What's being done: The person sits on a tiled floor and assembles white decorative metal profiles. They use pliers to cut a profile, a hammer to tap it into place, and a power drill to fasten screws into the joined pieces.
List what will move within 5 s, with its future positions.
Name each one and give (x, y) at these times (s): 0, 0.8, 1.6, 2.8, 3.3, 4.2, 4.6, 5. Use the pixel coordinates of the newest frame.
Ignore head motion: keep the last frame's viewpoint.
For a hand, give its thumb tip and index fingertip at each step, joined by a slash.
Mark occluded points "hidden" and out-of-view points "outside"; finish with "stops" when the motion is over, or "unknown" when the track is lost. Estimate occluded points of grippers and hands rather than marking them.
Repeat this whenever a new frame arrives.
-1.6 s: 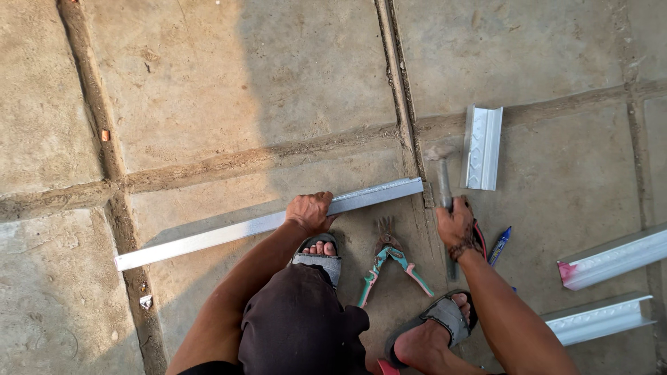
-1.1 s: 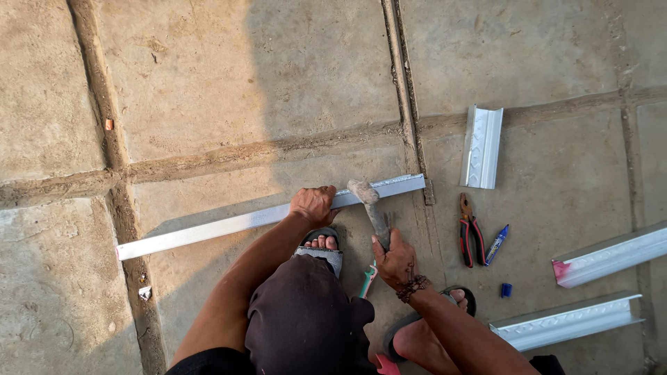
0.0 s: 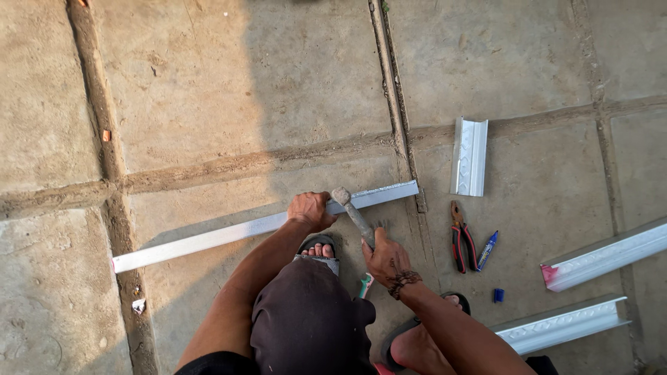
long joined metal profile: (268, 224) (267, 224) (267, 226) (265, 220) (286, 208) (325, 224) (321, 231) (328, 227)
metal-handled hammer: (357, 219) (392, 215) (366, 221) (413, 217) (433, 208) (447, 228) stops
left hand: (338, 216)/(331, 198) (343, 216)/(329, 203) (342, 217)/(332, 195) (336, 212)/(326, 194) (330, 190)/(320, 186) (371, 207)/(365, 191) (368, 212)/(365, 198) (378, 219)/(362, 209)
right hand: (363, 243)/(378, 238) (384, 232)/(396, 238) (370, 242)/(383, 244) (407, 232)/(421, 228) (424, 209)/(443, 208) (393, 204)/(386, 201) stops

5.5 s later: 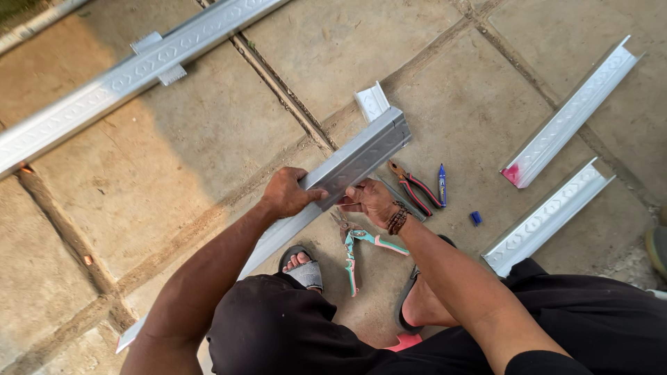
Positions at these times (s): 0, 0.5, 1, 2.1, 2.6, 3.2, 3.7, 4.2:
long joined metal profile: (279, 229) (249, 190) (258, 190) (391, 215) (407, 238) (395, 243) (388, 240) (404, 243)
teal and pink tin snips: (353, 235) (353, 234) (331, 186) (327, 174) stops
small metal screw: hidden hidden hidden hidden hidden hidden (478, 262) (519, 250)
left hand: (327, 198)/(312, 189) (326, 172)/(308, 161) (335, 174)/(325, 163) (451, 232)/(445, 213) (449, 244)/(441, 228) (425, 250)/(421, 234) (419, 244)/(414, 230) (438, 241)/(438, 233)
right hand: (342, 183)/(333, 179) (383, 247)/(386, 238) (360, 219)/(359, 202) (567, 315)/(559, 317) (556, 279)/(558, 282) (572, 280)/(576, 283) (483, 254)/(472, 252) (521, 244)/(516, 242)

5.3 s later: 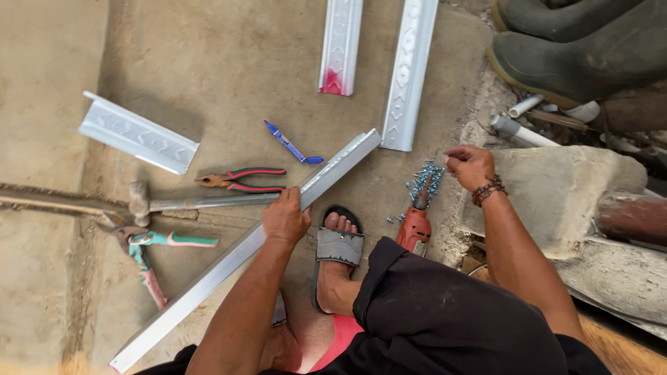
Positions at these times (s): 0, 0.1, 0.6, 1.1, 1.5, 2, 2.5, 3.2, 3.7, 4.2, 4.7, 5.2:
red power drill: (415, 229) (415, 229) (415, 229) (415, 229) (415, 229) (415, 229) (415, 229) (415, 229) (412, 238) (421, 232) (453, 169) (405, 180)
small metal screw: (446, 155) (433, 159) (432, 171) (430, 170) (427, 173) (425, 174) hidden hidden hidden hidden (372, 139) (343, 168)
right hand: (436, 148)/(436, 140) (435, 156)/(429, 151) (427, 168)/(416, 169) (429, 170)/(417, 172) (431, 170)/(417, 173) (431, 171)/(416, 175) (452, 177)/(453, 163) (394, 254)/(419, 224) (406, 255)/(434, 227) (406, 261)/(436, 237) (479, 226)/(476, 216) (448, 218)/(446, 200)

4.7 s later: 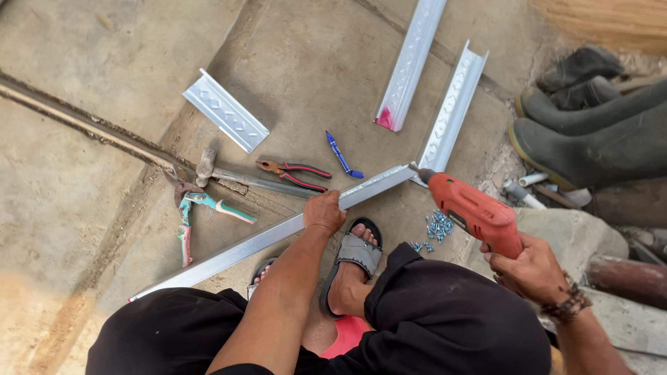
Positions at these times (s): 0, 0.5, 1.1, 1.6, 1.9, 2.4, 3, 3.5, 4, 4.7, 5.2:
red power drill: (471, 208) (432, 203) (410, 222) (407, 220) (405, 217) (396, 216) (394, 217) (391, 211) (390, 208) (390, 207) (397, 209)
small metal screw: (411, 167) (383, 182) (347, 203) (343, 205) (342, 203) (339, 201) (338, 201) (337, 200) hidden hidden hidden
right hand: (488, 257)/(486, 249) (470, 235)/(469, 223) (449, 258)/(442, 240) (443, 254)/(441, 244) (436, 247)/(448, 248) (428, 246)/(438, 242) (426, 246)/(436, 243) (424, 237)/(437, 230) (421, 233)/(433, 226) (420, 236)/(426, 235) (424, 240)/(435, 240)

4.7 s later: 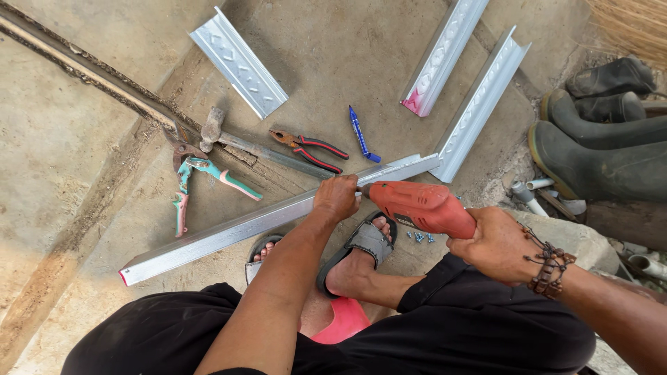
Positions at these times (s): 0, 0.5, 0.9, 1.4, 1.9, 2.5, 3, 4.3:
right hand: (449, 243)/(451, 240) (450, 247)/(459, 247) (451, 247)/(459, 240) (454, 240)/(463, 231) (454, 238)/(465, 231) (456, 238)/(469, 232) (453, 242)/(464, 234) (451, 239)/(461, 232)

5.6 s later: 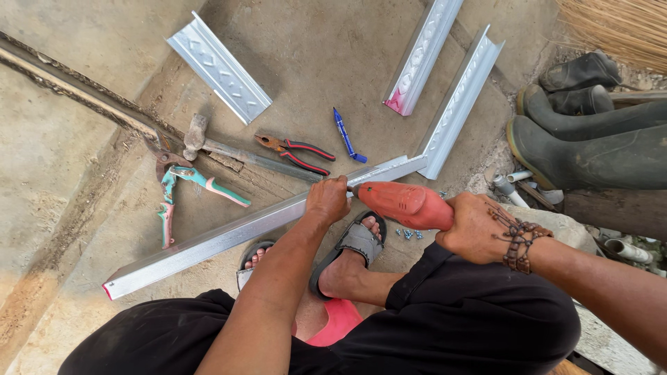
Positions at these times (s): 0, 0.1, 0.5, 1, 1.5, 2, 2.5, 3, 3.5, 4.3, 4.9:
red power drill: (402, 203) (401, 205) (403, 204) (403, 204) (402, 206) (402, 206) (401, 207) (401, 206) (402, 207) (400, 206) (450, 182)
left hand: (349, 200)/(341, 187) (348, 202)/(341, 188) (349, 200)/(343, 187) (348, 201)/(343, 188) (348, 200)/(342, 187) (347, 201)/(341, 187) (347, 200)/(341, 186) (348, 201)/(342, 187) (345, 200)/(341, 187) (347, 196)/(342, 182) (315, 196)/(316, 188)
right hand: (442, 237)/(448, 226) (442, 239)/(447, 228) (442, 236)/(447, 225) (442, 240)/(449, 230) (440, 241)/(445, 230) (440, 240)/(448, 230) (439, 243)/(444, 231) (438, 241)/(445, 229) (438, 241)/(445, 229) (438, 239)/(443, 225) (486, 221)/(492, 218)

